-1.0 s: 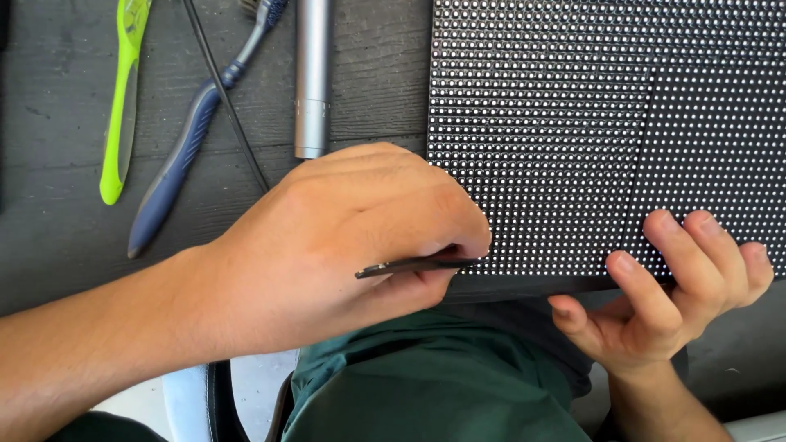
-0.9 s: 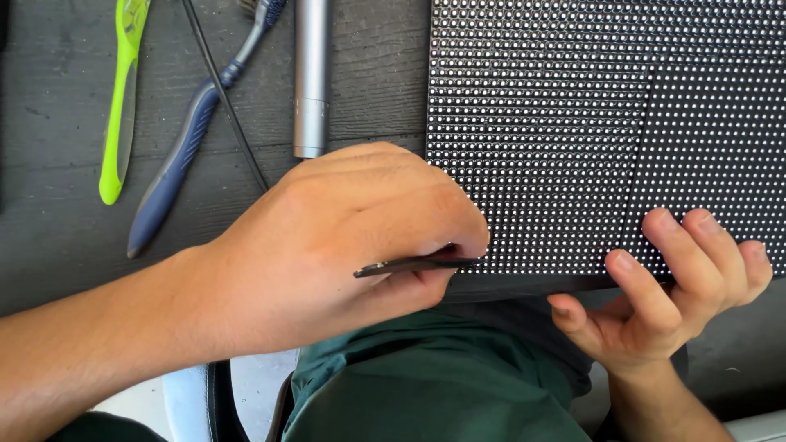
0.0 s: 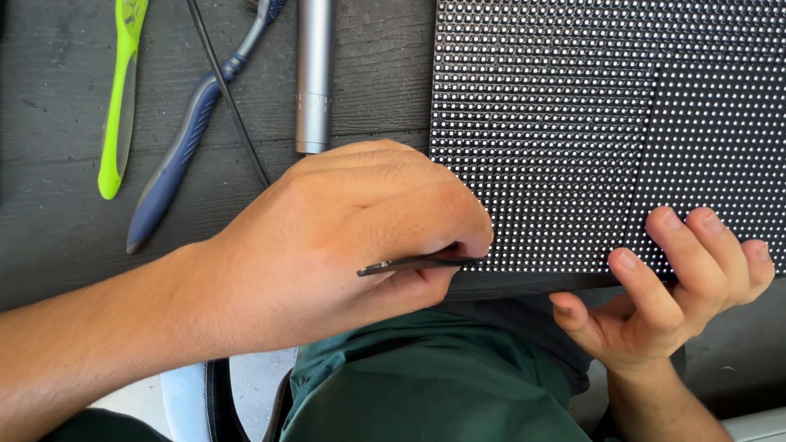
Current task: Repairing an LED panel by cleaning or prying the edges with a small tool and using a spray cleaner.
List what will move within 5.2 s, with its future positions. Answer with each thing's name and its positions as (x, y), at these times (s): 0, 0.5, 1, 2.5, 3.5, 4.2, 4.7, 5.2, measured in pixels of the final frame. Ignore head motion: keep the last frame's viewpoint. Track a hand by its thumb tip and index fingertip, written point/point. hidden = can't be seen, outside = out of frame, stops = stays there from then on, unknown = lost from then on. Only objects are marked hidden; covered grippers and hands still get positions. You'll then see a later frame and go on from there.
thin black tweezers: (418, 263) (418, 264) (416, 262) (408, 262) (402, 279) (409, 278) stops
left hand: (445, 240)/(469, 251) (445, 242)/(466, 253) (444, 239)/(470, 251) (435, 240)/(457, 250) (447, 251)/(460, 259) (445, 254)/(459, 265) (445, 259)/(460, 264) (451, 272)/(456, 275)

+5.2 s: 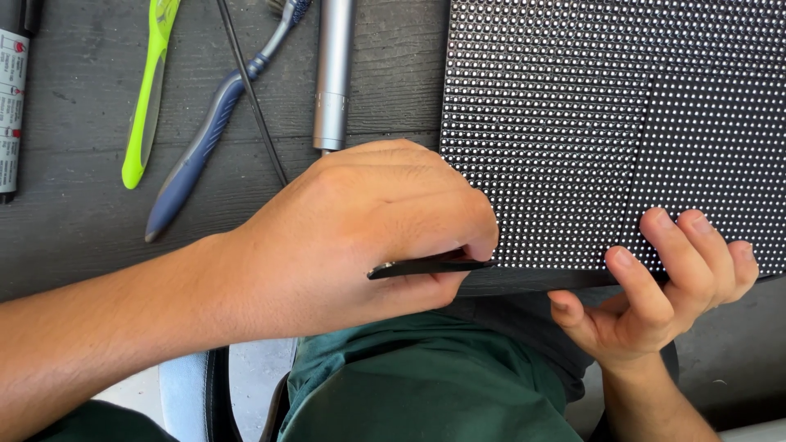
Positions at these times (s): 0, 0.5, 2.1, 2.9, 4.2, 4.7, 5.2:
thin black tweezers: (427, 266) (427, 266) (426, 266) (427, 271) (426, 276) (426, 278) (426, 283)
left hand: (465, 257)/(472, 257) (459, 256)/(473, 255) (463, 252)/(475, 254) (466, 258)/(474, 263) (462, 261)/(469, 268) (465, 263)/(472, 270) (463, 271)/(463, 276)

